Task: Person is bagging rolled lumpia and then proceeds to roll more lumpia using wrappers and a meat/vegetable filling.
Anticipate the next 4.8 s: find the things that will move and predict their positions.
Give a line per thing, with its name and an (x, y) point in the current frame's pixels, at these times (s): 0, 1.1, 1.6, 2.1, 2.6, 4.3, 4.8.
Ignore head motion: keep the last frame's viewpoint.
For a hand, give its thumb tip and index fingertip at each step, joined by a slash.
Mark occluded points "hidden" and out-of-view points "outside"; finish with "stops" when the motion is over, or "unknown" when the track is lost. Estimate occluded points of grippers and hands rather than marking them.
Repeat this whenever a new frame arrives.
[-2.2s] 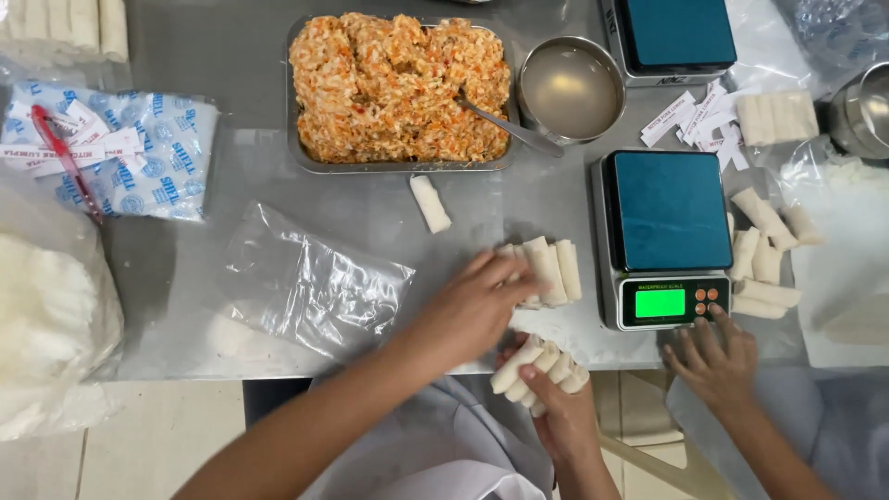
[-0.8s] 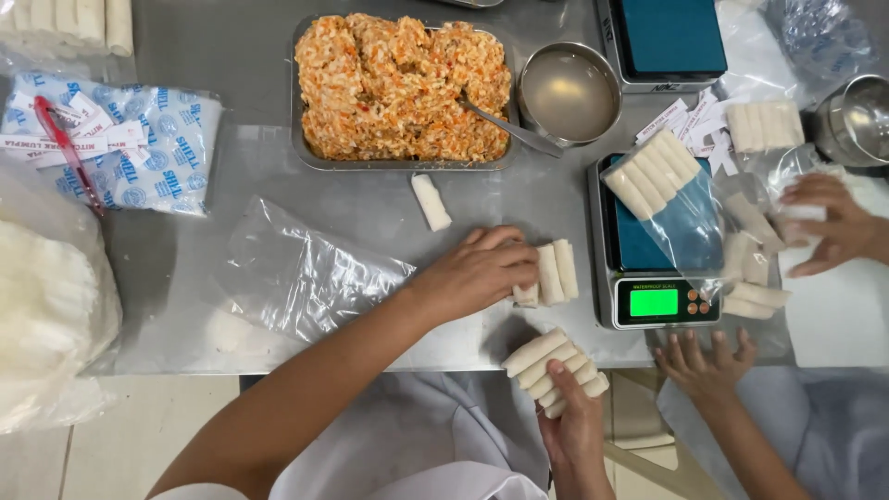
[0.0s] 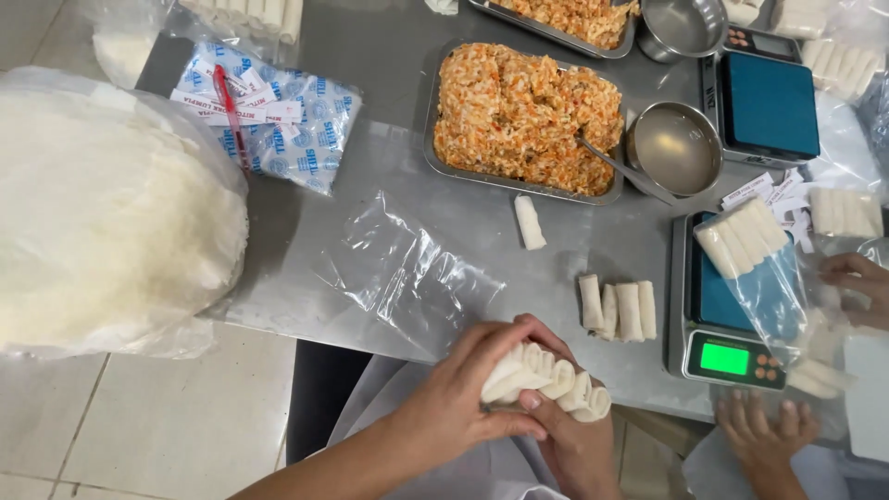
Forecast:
bunch of rolled lumpia: (546, 382) (523, 395) (452, 389) (487, 360) (495, 350) (490, 323) (476, 319)
clear plastic bag: (410, 275) (416, 283) (431, 274) (432, 275) (445, 263) (469, 294) (465, 297)
left hand: (537, 427)/(529, 322) (408, 356)/(409, 355) (405, 346)/(406, 364) (456, 375)/(463, 364) (450, 354)/(473, 331) (525, 386)/(547, 363) (518, 380)/(535, 349)
right hand: (521, 392)/(526, 333) (513, 442)/(559, 380) (462, 414)/(487, 350) (477, 393)/(517, 345) (493, 379)/(523, 333) (511, 369)/(532, 323) (503, 371)/(523, 329)

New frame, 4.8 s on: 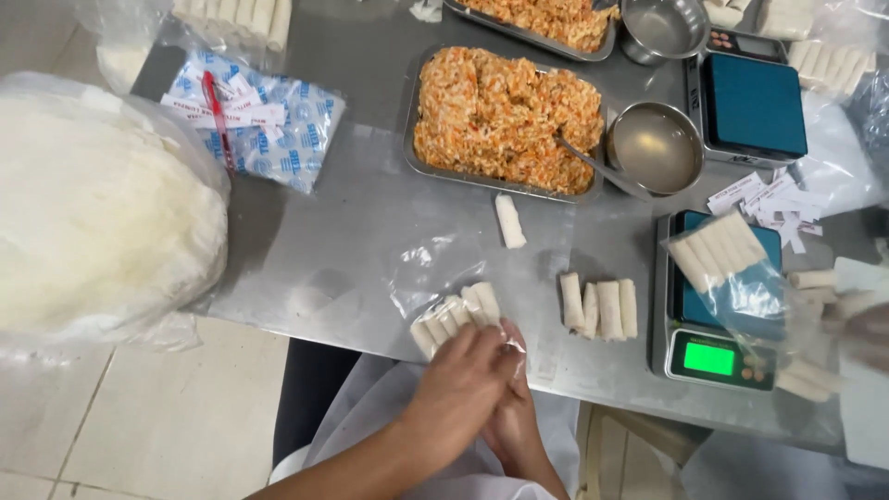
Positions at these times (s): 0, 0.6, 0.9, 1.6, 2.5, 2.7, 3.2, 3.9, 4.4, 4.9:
bunch of rolled lumpia: (456, 317) (414, 298) (411, 290) (407, 274) stops
bunch of rolled lumpia: (599, 307) (599, 307) (599, 307) (599, 307) (536, 305) (520, 307) (560, 313) (583, 416) (560, 382) (566, 404)
clear plastic bag: (447, 296) (412, 291) (416, 293) (412, 289) (409, 308) stops
left hand: (494, 377)/(511, 345) (422, 358)/(428, 339) (484, 389)/(491, 377) (456, 356)/(468, 329) (494, 304)/(502, 283) (484, 298)/(497, 280) (544, 329)/(538, 279) (541, 376)/(578, 366) (541, 362)/(549, 337) (515, 335)/(528, 328)
right hand: (483, 369)/(505, 327) (459, 323)/(462, 292) (449, 289)/(434, 271) (424, 424)/(415, 404) (564, 299)/(579, 264) (536, 299)/(547, 270) (581, 316)/(577, 292) (572, 395)/(563, 371) (543, 367)/(540, 338) (553, 388)/(550, 373)

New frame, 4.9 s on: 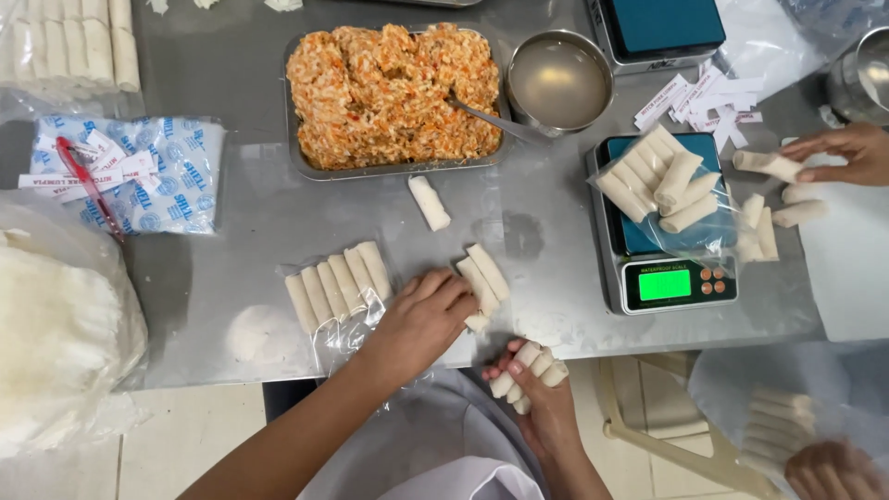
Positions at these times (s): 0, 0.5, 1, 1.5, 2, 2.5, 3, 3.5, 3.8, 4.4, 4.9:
bunch of rolled lumpia: (338, 285) (338, 285) (338, 285) (338, 285) (338, 285) (338, 285) (338, 285) (338, 285) (338, 285) (383, 302) (378, 323)
bunch of rolled lumpia: (528, 376) (514, 369) (527, 363) (542, 358) (526, 355) (477, 385) (431, 333) (411, 477) (430, 408) (471, 389) (453, 366)
clear plastic bag: (344, 312) (344, 312) (344, 312) (344, 312) (344, 312) (344, 312) (344, 312) (356, 326) (371, 324) (435, 338) (428, 340)
left hand: (461, 321)/(471, 311) (483, 355)/(494, 340) (477, 319)/(481, 301) (482, 348)/(525, 306) (495, 324)/(509, 280) (485, 433)/(443, 307) (409, 396)/(361, 289) (363, 413)/(373, 379) (386, 431)/(395, 395) (387, 334)/(395, 332) (367, 331)/(363, 302)
right hand: (512, 363)/(510, 347) (497, 358)/(500, 329) (518, 346)/(512, 325) (534, 345)/(535, 326) (530, 348)/(531, 312) (471, 412)/(470, 304) (428, 367)/(508, 315) outside/(420, 411) (430, 442)/(465, 371) (485, 409)/(508, 362) (476, 380)/(492, 333)

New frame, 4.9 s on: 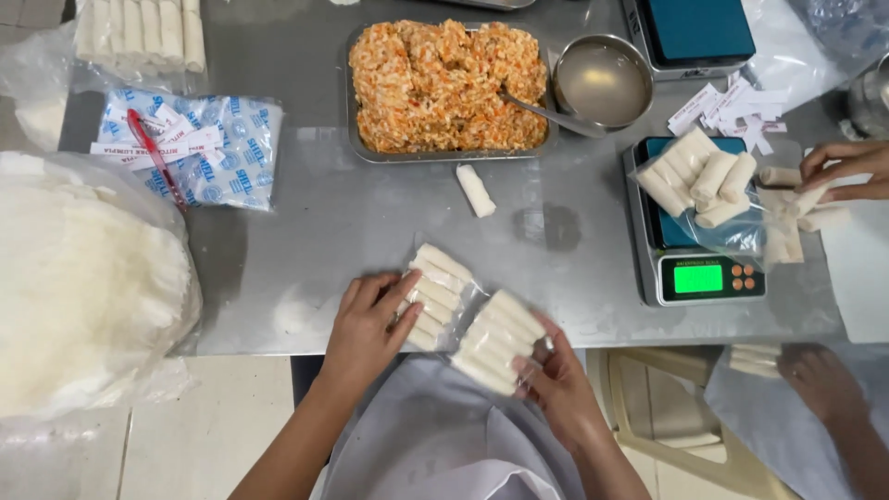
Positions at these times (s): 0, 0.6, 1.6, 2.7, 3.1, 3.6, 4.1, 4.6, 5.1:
bunch of rolled lumpia: (432, 294) (400, 216) (373, 227) (373, 227) (338, 226) outside outside outside outside
bunch of rolled lumpia: (497, 342) (412, 281) (405, 277) (405, 277) (344, 299) outside outside (114, 15) (114, 15)
clear plastic bag: (468, 319) (410, 266) (402, 266) (356, 279) (352, 274) outside outside (124, 35) (124, 35)
single rolled lumpia: (475, 190) (475, 190) (475, 190) (475, 190) (475, 190) (475, 190) (475, 190) (524, 242) (574, 261)
left hand: (418, 303)/(418, 274) (383, 220)/(380, 190) (426, 321)/(420, 286) (345, 358)/(361, 344) (327, 343)/(342, 351) outside (114, 12)/(121, 24) outside (115, 270)/(109, 283)
right hand: (520, 356)/(533, 314) (483, 350)/(481, 325) (453, 331)/(453, 282) (362, 313)/(355, 250) (463, 306)/(451, 294) (458, 305)/(440, 299) (484, 249)/(476, 239) (535, 254)/(522, 226) (574, 277)/(581, 253)

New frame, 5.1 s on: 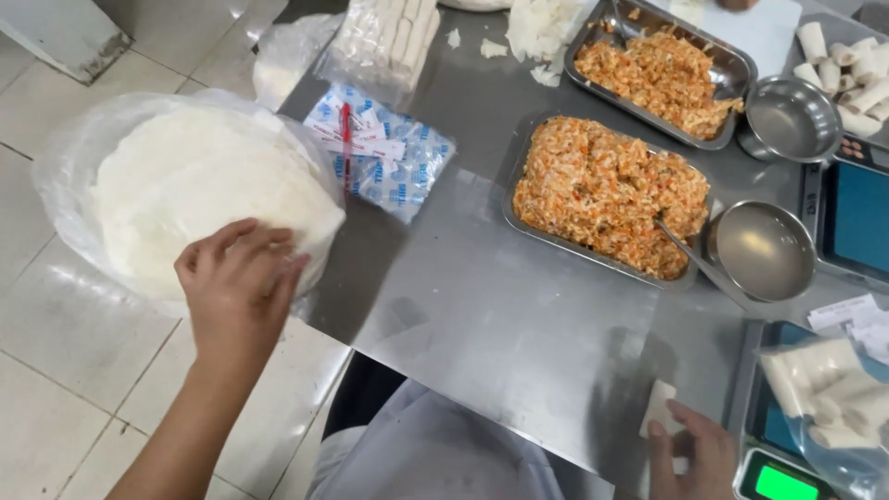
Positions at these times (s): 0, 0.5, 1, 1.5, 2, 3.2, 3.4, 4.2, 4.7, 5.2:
thin round lumpia wrapper: hidden (498, 339) (485, 365) (501, 355) (502, 350) (509, 350) (510, 349) (536, 393) (545, 388) (526, 394)
layered white lumpia wrappers: hidden hidden hidden hidden hidden hidden hidden (504, 356) (497, 368) (290, 270)
large bag of stacked wrappers: (199, 201) (199, 201) (199, 201) (229, 229) (252, 229) stops
left hand: (300, 254)/(293, 262) (462, 261)/(489, 258) (286, 243)/(279, 218) (199, 152)/(191, 150) (491, 398)/(492, 367) (543, 421)/(544, 427) (533, 415)/(536, 422) (510, 383)/(531, 355) (536, 341)/(533, 340) (243, 205)/(247, 206)
right hand: (653, 426)/(670, 406) (584, 381)/(511, 342) (538, 398)/(555, 360) (569, 421)/(571, 389) (554, 420)/(556, 404) (551, 426)/(557, 415) (554, 425)/(558, 418) (562, 405)/(574, 363) (578, 362)/(566, 356) (610, 375)/(595, 381)

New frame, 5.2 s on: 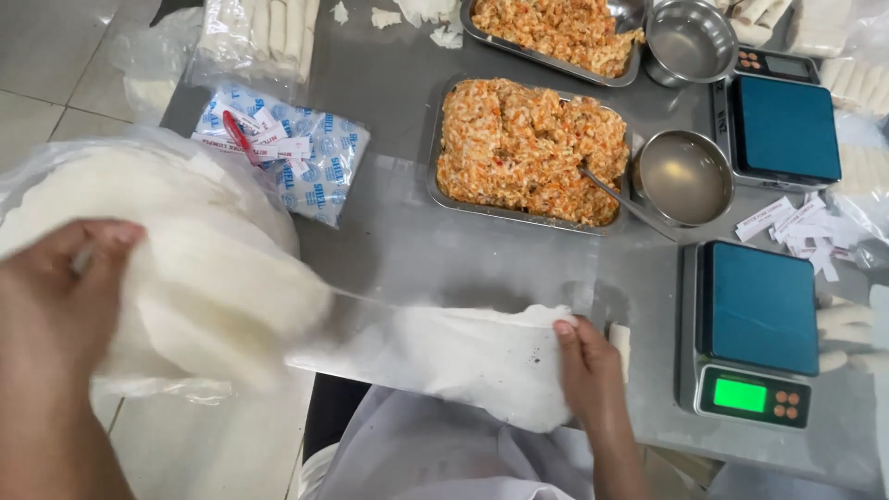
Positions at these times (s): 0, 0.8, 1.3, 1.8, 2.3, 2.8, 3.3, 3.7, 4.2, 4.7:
metal fork: (625, 201) (611, 197) (583, 198) (551, 198) (510, 315) (540, 223) (512, 345) (506, 298) (530, 263) (553, 301)
thin round lumpia wrapper: (489, 361) (487, 298) (482, 288) (482, 288) (482, 288) (482, 288) (482, 288) (482, 288) (482, 288) (477, 315)
layered white lumpia wrappers: (215, 292) (183, 283) stops
left hand: (129, 235)/(137, 236) (482, 381)/(488, 355) (421, 212)/(414, 193) (431, 196)/(424, 174) (457, 365)/(457, 345) (447, 347)/(459, 345) (458, 354)/(458, 352) (451, 358)/(451, 356) (451, 361)/(451, 357) (458, 381)/(452, 379)
right hand: (566, 324)/(554, 332) (621, 240)/(621, 211) (615, 227)/(590, 213) (607, 228)/(575, 210) (570, 357)/(538, 320) (605, 261)/(573, 231) (569, 380)/(537, 357) (560, 332)/(536, 307) (592, 301)/(571, 273) (613, 347)/(583, 314)

